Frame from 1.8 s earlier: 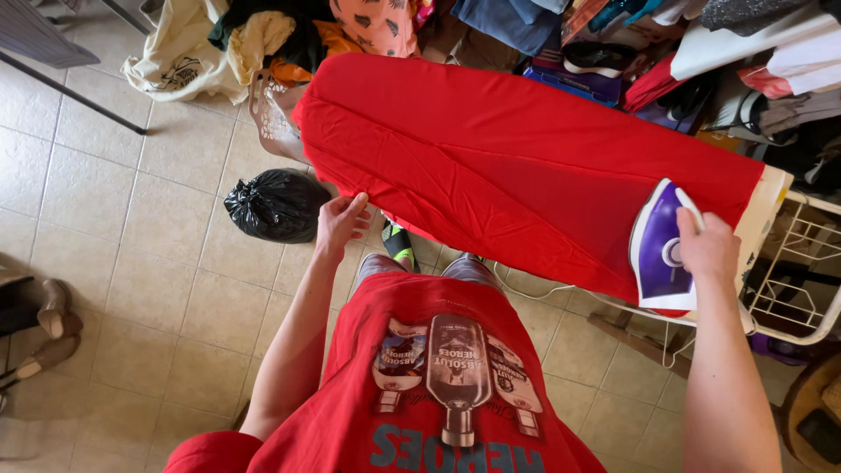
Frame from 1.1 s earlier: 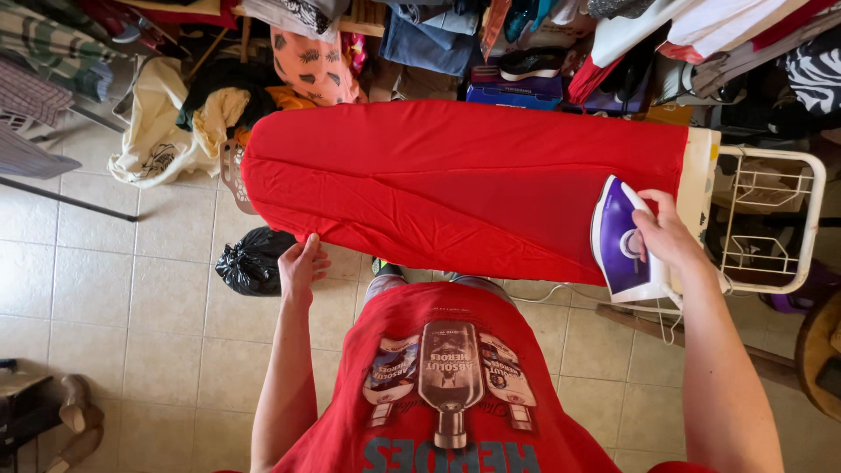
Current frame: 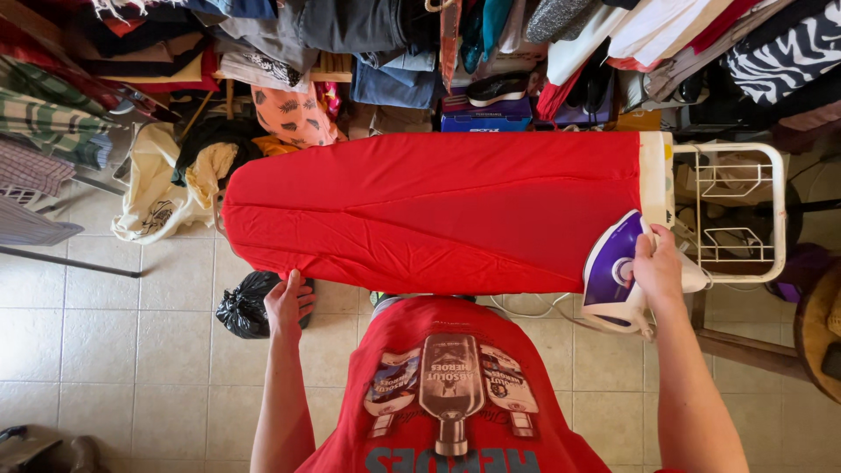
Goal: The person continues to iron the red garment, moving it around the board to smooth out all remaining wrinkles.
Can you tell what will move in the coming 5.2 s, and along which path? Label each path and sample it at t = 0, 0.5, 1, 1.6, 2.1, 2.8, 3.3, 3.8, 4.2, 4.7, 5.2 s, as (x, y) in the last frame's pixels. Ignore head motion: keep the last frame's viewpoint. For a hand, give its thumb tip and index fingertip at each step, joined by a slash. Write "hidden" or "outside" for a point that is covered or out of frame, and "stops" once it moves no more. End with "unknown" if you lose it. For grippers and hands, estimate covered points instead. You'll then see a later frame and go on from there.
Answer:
purple and white steam iron: (618, 271) (621, 269) (529, 232) (505, 233) (504, 229) (461, 220) (456, 221) (458, 221) (457, 219) (559, 257) (674, 333)
left hand: (295, 269)/(302, 281) (293, 268)/(302, 283) (291, 270)/(300, 284) (290, 270)/(295, 286) (291, 271)/(294, 288) (275, 396)/(284, 398) (284, 365)/(293, 367) (290, 378)/(297, 380) (292, 367)/(298, 370) (299, 375)/(306, 378) (333, 327)/(338, 332)
right hand: (641, 237)/(648, 229) (624, 236)/(641, 226) (486, 208)/(511, 224) (455, 225)/(470, 221) (453, 207)/(473, 217) (397, 214)/(418, 201) (395, 220)/(414, 208) (400, 219)/(422, 224) (400, 213)/(423, 218) (538, 223)/(548, 251) (700, 304)/(712, 319)

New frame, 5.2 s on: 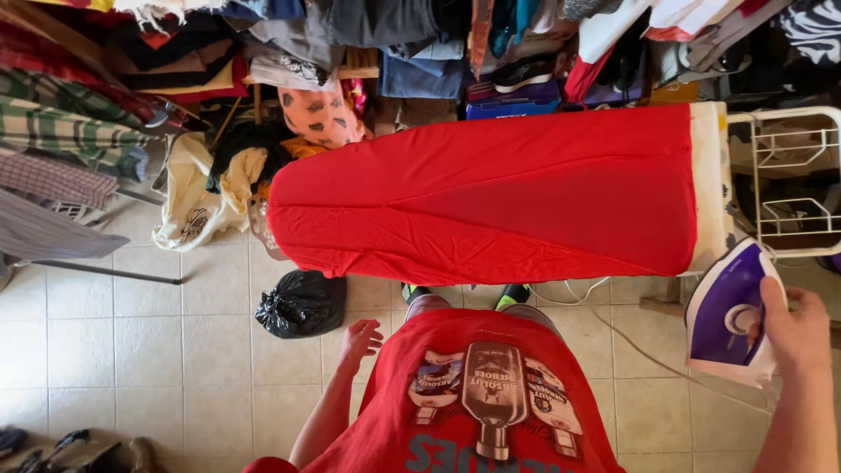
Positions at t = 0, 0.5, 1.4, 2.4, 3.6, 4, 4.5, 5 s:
purple and white steam iron: (732, 313) (819, 245) (812, 204) stops
left hand: (376, 322)/(380, 327) (439, 325)/(441, 330) (508, 334)/(505, 337) (506, 333)/(504, 336) (504, 343)/(506, 344) (460, 345)/(462, 343) (338, 306)/(316, 297) (255, 217)/(256, 211)
right hand: (767, 280)/(781, 295) outside outside outside (725, 280)/(709, 290) (669, 281)/(666, 288) (652, 278)/(652, 277) (688, 290)/(683, 295)

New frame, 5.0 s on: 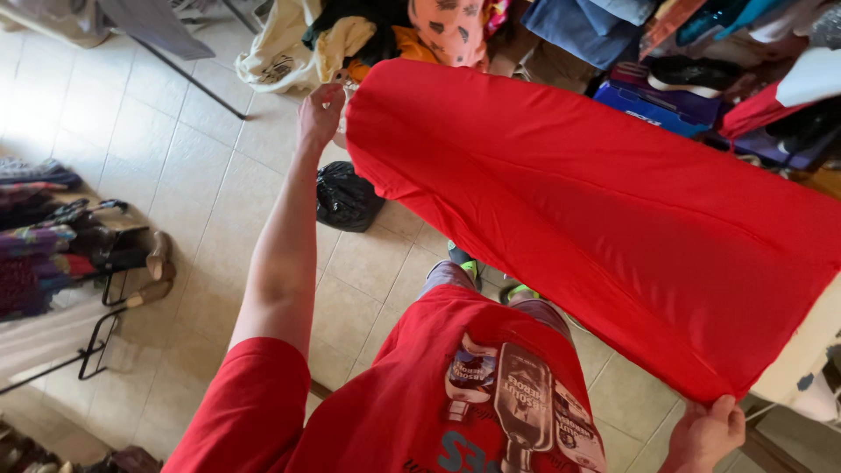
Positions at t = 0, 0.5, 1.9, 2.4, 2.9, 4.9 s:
red garment: (585, 210) (579, 196) (566, 213) (558, 208) (569, 190) (620, 208)
left hand: (339, 93)/(342, 87) (359, 82)/(365, 88) (327, 131)/(319, 151) (309, 86)/(305, 98) (348, 110)/(349, 113) unknown
right hand: (726, 396)/(717, 397) (773, 386)/(757, 392) unknown

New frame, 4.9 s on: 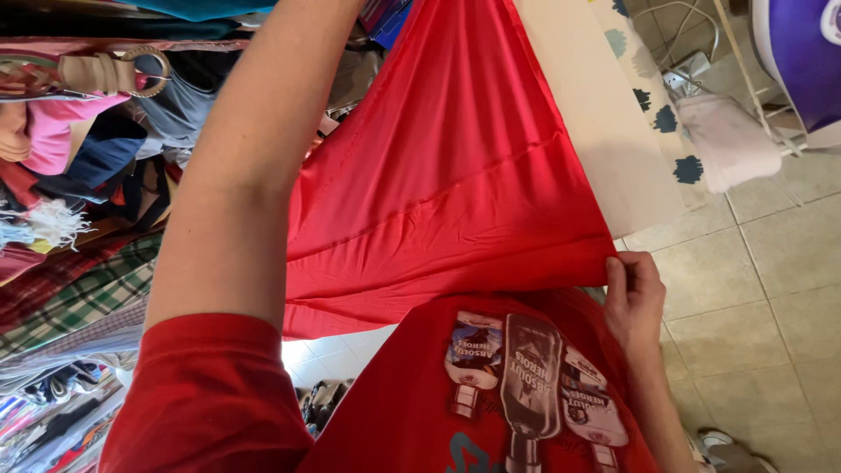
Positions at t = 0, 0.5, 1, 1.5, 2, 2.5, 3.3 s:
red garment: (440, 184) (468, 185) (450, 198) (438, 178) (406, 208) (407, 207) (494, 148)
right hand: (615, 259)/(612, 262) (618, 238)/(617, 241) (624, 225)/(638, 229) (629, 212)/(649, 215) (630, 223)/(643, 225) outside outside

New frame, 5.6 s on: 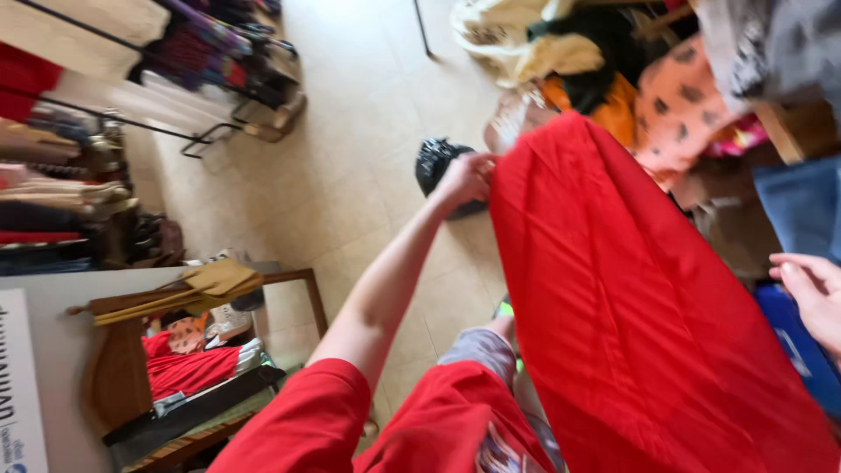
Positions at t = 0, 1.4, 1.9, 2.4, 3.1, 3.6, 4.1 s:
red garment: (644, 315) (610, 241) (607, 282) (648, 366) (648, 366) (657, 378) (672, 406)
left hand: (478, 186)/(499, 162) (481, 156)/(487, 155) (524, 122)/(533, 117) (610, 69)/(606, 81) (560, 67)/(559, 75) (457, 258)/(457, 267) outside
right hand: (783, 263)/(768, 256) (713, 242)/(717, 249) (701, 235)/(693, 229) (584, 398)/(571, 387) outside outside outside

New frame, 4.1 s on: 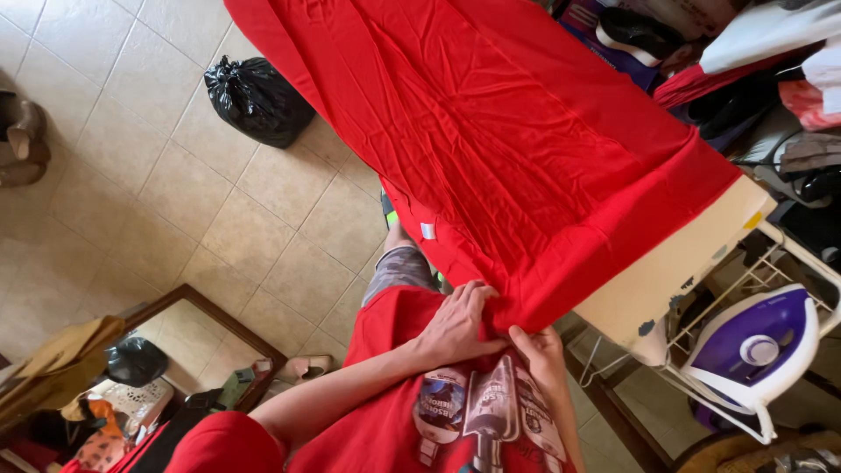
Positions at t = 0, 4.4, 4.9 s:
red garment: (506, 145) (571, 162) (555, 165)
left hand: (502, 346)/(495, 295) (495, 377)/(496, 377) (503, 362)/(503, 356)
right hand: (513, 329)/(513, 319) (815, 120)/(814, 120) unknown

